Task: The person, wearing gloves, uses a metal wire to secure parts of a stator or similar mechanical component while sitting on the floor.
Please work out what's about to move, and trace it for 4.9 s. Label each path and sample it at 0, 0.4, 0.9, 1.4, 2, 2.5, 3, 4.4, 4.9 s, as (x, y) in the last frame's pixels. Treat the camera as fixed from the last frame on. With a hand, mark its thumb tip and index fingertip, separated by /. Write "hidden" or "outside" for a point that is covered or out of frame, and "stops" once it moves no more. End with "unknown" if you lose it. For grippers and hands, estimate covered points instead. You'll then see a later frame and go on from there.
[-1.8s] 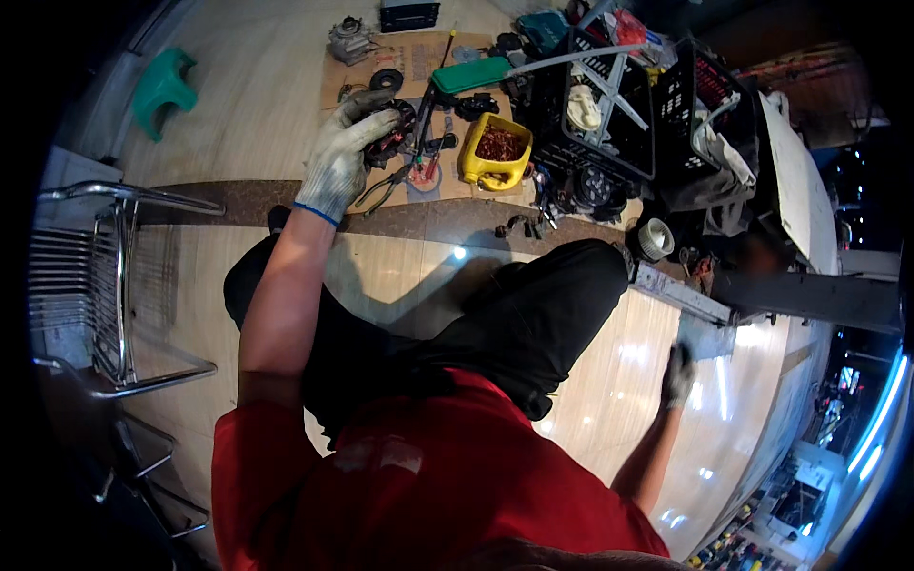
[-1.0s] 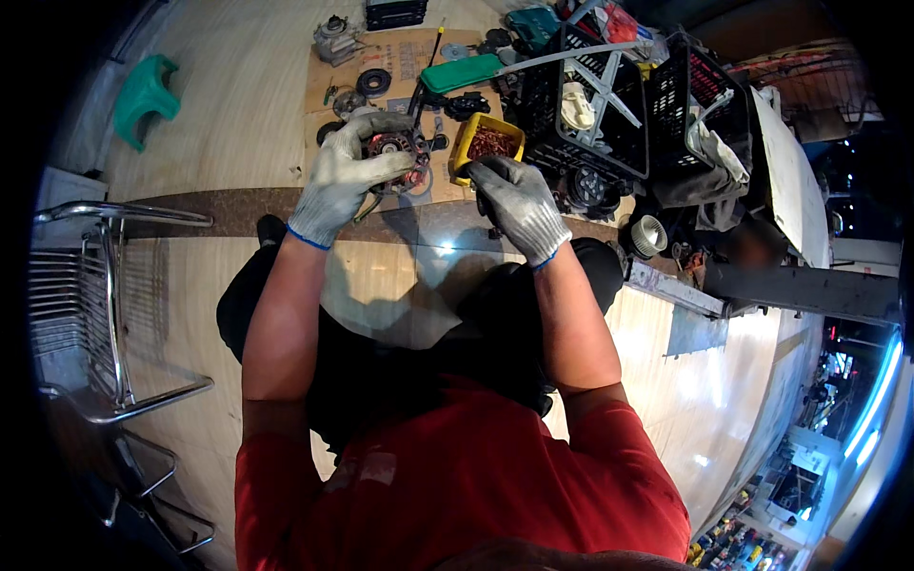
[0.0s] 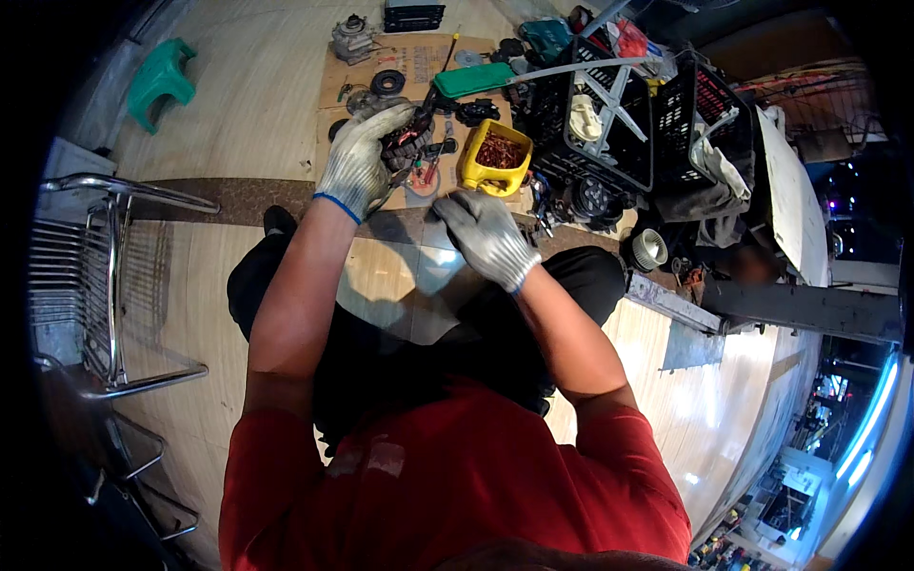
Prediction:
round stator with copper windings: (406, 141) (423, 143) (430, 142) (425, 139) (343, 110) (334, 108) (405, 149) (438, 158) (448, 164)
thin copper wire: hidden (554, 306) hidden hidden (551, 331) (523, 359) (516, 274) hidden hidden
left hand: (396, 110)/(406, 100) (415, 113)/(422, 108) (434, 115)/(438, 108) (420, 109)/(421, 99) (342, 83)/(356, 85) (341, 79)/(354, 82) (419, 125)/(426, 113) (428, 139)/(438, 121) (436, 142)/(442, 126)
right hand: (439, 212)/(438, 207) (591, 380)/(591, 375) (630, 412)/(632, 396) (446, 205)/(437, 201) (642, 418)/(643, 418) (617, 457)/(620, 462) (612, 481)/(619, 475) (498, 261)/(499, 245) (451, 210)/(465, 202)

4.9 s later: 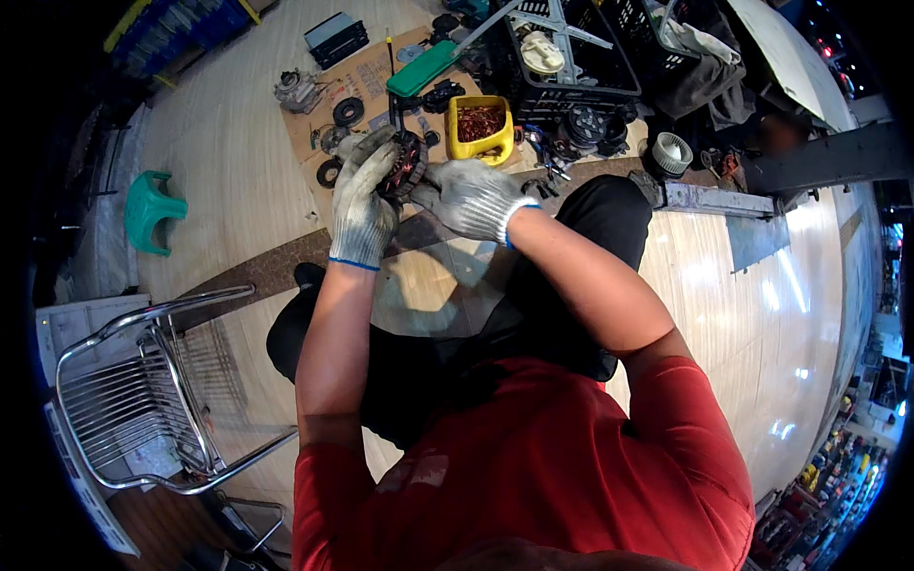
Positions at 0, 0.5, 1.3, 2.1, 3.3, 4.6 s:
round stator with copper windings: (403, 164) (381, 165) (403, 153) (395, 173) (405, 160) (387, 173)
left hand: (379, 151)/(380, 134) (358, 151)/(358, 137) (382, 147)/(372, 131) (402, 161)/(391, 139) (386, 145)/(386, 131) (371, 158)/(381, 147)
right hand: (423, 204)/(439, 189) (615, 304)/(619, 299) (718, 333)/(729, 327) (482, 160)/(485, 162) (440, 214)/(436, 204) (660, 388)/(662, 375)

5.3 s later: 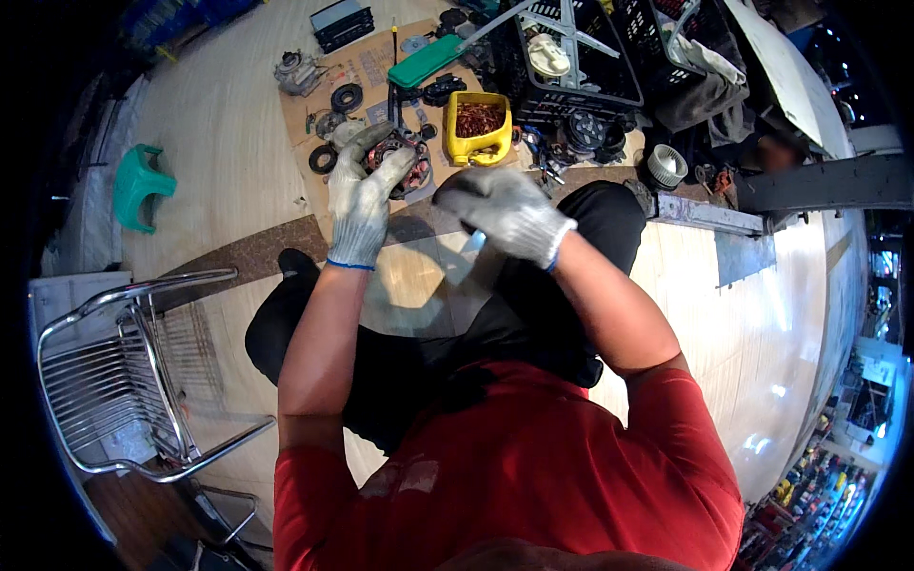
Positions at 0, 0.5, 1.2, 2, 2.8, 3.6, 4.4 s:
round stator with copper windings: (400, 163) (397, 161) (387, 154) (372, 150) (407, 148) (406, 153) (376, 147)
left hand: (406, 150)/(390, 129) (377, 143)/(391, 125) (368, 134)/(369, 122) (348, 133)/(352, 122) (400, 134)/(391, 115) (383, 136)/(397, 118) (353, 128)/(360, 116)
right hand: (445, 199)/(449, 196) (481, 227)/(479, 225) (435, 212)/(433, 198) (672, 346)/(670, 343) (503, 193)/(512, 150) (479, 221)/(477, 214) (444, 213)/(442, 210)

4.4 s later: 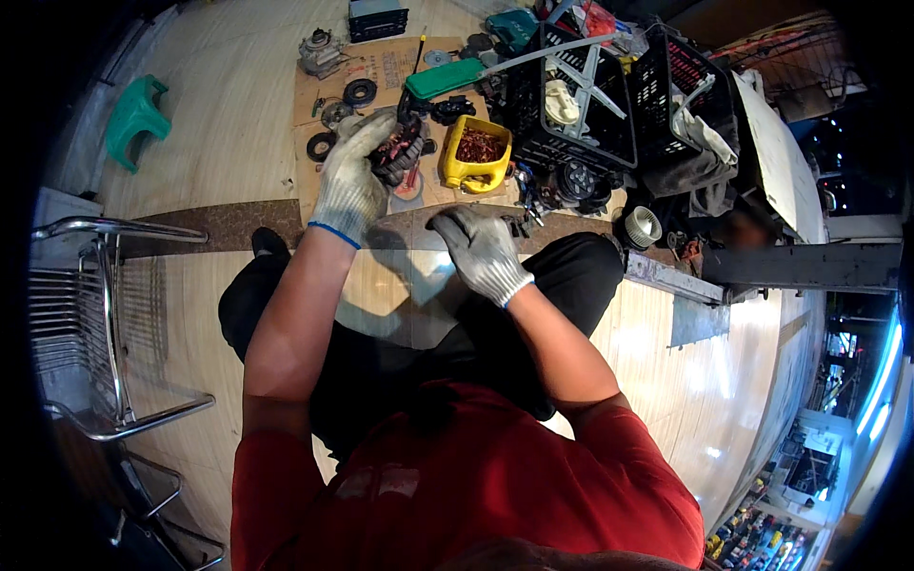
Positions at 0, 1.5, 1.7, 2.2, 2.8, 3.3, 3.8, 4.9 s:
round stator with copper windings: (398, 148) (420, 161) (413, 160) (417, 162) (419, 164) (386, 155) (433, 180) (417, 173)
thin copper wire: hidden hidden hidden hidden (530, 305) (522, 326) (524, 298) hidden
left hand: (384, 123)/(392, 114) (404, 137)/(418, 119) (400, 134)/(411, 120) (407, 139)/(413, 124) (409, 139)/(415, 130) (374, 130)/(392, 128) (430, 157)/(430, 141) (406, 147)/(419, 136)
right hand: (444, 230)/(441, 226) (471, 233)/(471, 229) (472, 237)/(492, 199) (433, 211)/(428, 206) (567, 355)/(572, 349) (611, 407)/(614, 406) (603, 323)/(618, 292) (470, 263)/(475, 242)

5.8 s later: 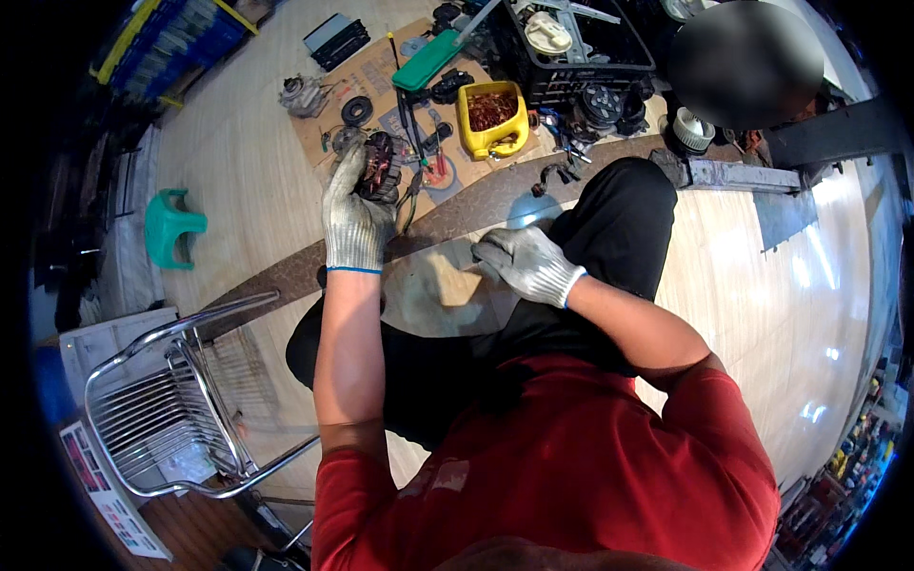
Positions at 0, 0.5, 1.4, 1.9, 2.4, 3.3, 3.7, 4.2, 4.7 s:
round stator with copper windings: (378, 166) (404, 167) (409, 167) (408, 182) (396, 170) (383, 160) (373, 167) (392, 168) (432, 168)
thin copper wire: hidden hidden hidden hidden hidden (579, 252) (608, 270) (579, 285) (541, 235)
left hand: (356, 153)/(361, 136) (393, 150)/(383, 132) (401, 150)/(390, 133) (389, 162)/(400, 136) (366, 153)/(378, 133) (358, 145)/(370, 131) (345, 147)/(370, 138) (368, 151)/(388, 140) (420, 156)/(414, 135)
right hand: (486, 264)/(481, 255) (427, 215)/(440, 166) (459, 224)/(450, 212) (535, 170)/(528, 179) (506, 218)/(517, 152) (612, 283)/(622, 278) (731, 340)/(735, 340) (702, 421)/(711, 409) (551, 193)/(561, 149)

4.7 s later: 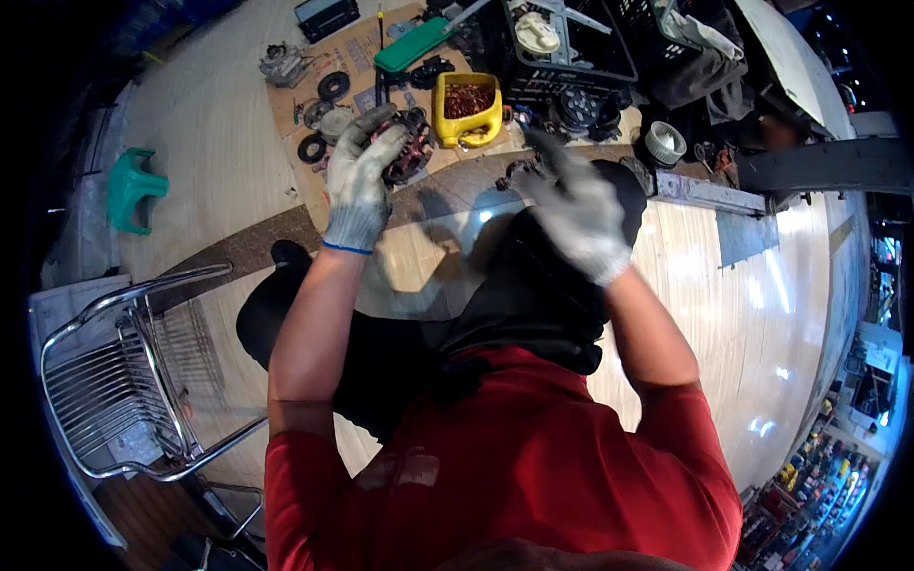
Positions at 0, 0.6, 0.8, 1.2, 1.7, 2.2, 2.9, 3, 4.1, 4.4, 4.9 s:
round stator with copper windings: (404, 146) (393, 155) (396, 146) (393, 142) (391, 146) (385, 144) (388, 144) (391, 144) (393, 159) (418, 184) (430, 145)
thin copper wire: (505, 225) (450, 143) hidden hidden hidden hidden hidden hidden hidden hidden hidden
left hand: (395, 132)/(391, 110) (405, 147)/(393, 121) (376, 131)/(388, 106) (371, 130)/(372, 107) (391, 133)/(381, 110) (396, 136)/(382, 112) (401, 138)/(389, 110) (405, 141)/(388, 110) (382, 154)/(403, 114) (422, 203)/(436, 134) (409, 135)/(407, 118)
right hand: (523, 181)/(537, 141) (476, 152)/(482, 153) (472, 190)/(469, 189) (436, 193)/(466, 125) (415, 200)/(414, 202) (441, 177)/(442, 182) (470, 184)/(465, 182) (470, 183)/(465, 180) (486, 182)/(488, 157) (463, 184)/(460, 175) (454, 146)/(457, 161)

